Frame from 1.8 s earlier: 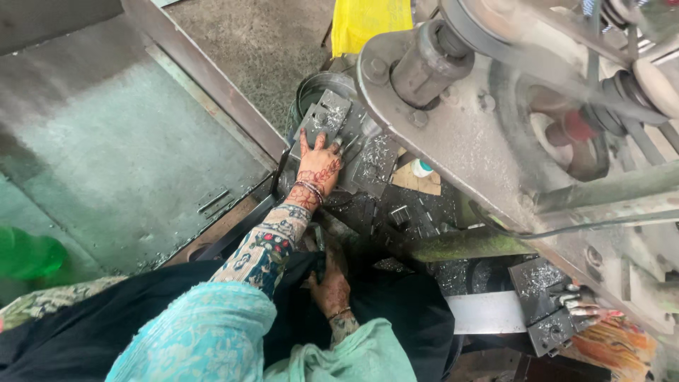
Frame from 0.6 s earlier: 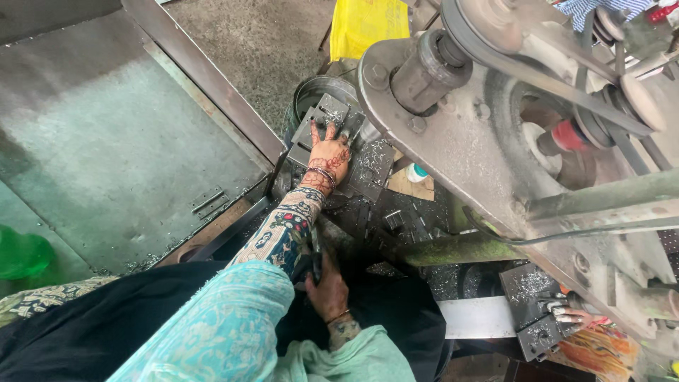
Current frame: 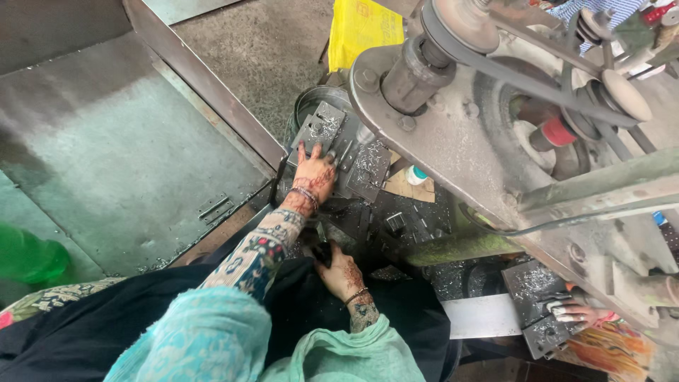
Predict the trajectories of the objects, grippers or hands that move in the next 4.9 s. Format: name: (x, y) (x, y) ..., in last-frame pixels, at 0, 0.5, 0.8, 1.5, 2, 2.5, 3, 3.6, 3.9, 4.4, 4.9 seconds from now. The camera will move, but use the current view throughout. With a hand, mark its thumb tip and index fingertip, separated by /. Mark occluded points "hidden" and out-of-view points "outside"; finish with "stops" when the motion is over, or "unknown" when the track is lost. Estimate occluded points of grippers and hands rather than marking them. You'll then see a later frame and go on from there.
metal machine lever with black grip: (321, 251) (323, 254) (327, 248) (331, 231) (318, 271) (327, 250) (329, 252) (326, 259) (323, 263) (332, 250) (324, 264)
thin metal rod: (345, 152) (331, 182) (347, 190) (339, 158) (345, 153) (347, 151) (349, 150) (351, 149) (355, 143) (354, 142) (359, 140)
left hand: (328, 176)/(332, 165) (319, 199)/(328, 184) (323, 197)/(326, 182) (327, 179)/(329, 169) (334, 168)/(337, 159) (334, 168)/(338, 156) (334, 169)/(337, 161) (337, 165)/(341, 158) (342, 158)/(345, 153) (341, 161)/(347, 149) (343, 157)/(351, 142)
right hand: (317, 262)/(332, 236) (316, 257)/(329, 235) (355, 210)/(364, 194) (328, 239)/(338, 216) (311, 278)/(328, 248) (322, 260)/(335, 238) (322, 261)/(337, 237) (320, 268)/(335, 247) (316, 271)/(330, 246) (327, 259)/(339, 240) (318, 271)/(336, 248)

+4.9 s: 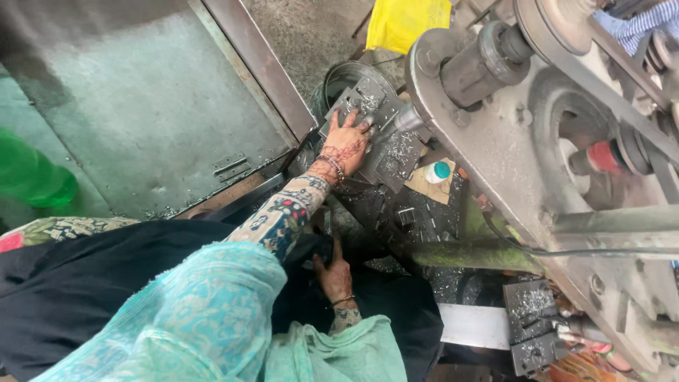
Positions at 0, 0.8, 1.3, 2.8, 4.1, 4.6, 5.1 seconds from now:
metal machine lever with black grip: (325, 249) (335, 234) (333, 238) (321, 250) (321, 252) (326, 243) (335, 252)
small bunch of thin metal rods: (231, 169) (227, 168) (259, 138) (373, 136) (381, 131) (358, 162) (356, 182)
left hand: (362, 144)/(373, 131) (225, 169)/(223, 149) (251, 144)/(245, 112) (354, 155)/(360, 147) (363, 146)/(369, 138) (333, 182)/(342, 171) (336, 187)/(346, 171)
right hand: (317, 256)/(338, 236) (330, 246)/(342, 224) (325, 247)/(339, 225) (309, 260)/(331, 234) (309, 262)/(327, 241) (318, 250)/(335, 229) (346, 223)/(368, 205)

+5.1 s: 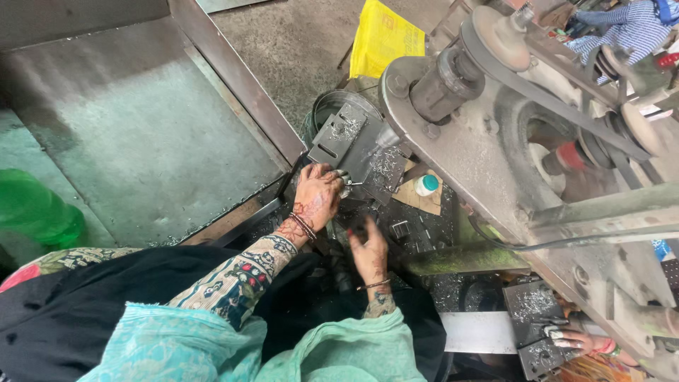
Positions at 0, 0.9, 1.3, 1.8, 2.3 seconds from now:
metal machine lever with black grip: (338, 258) (335, 244) (321, 263) (328, 256) (336, 249)
small bunch of thin metal rods: (351, 183) (356, 160) (359, 151) (361, 152) (367, 146)
left hand: (336, 195)/(343, 180) (342, 176)/(345, 171) (348, 168)/(351, 159) (351, 164)/(351, 160) (351, 164)/(356, 153)
right hand: (348, 230)/(367, 212) (330, 251)/(344, 226) (314, 267)/(331, 243) (322, 264)/(335, 243) (329, 258)/(341, 236)

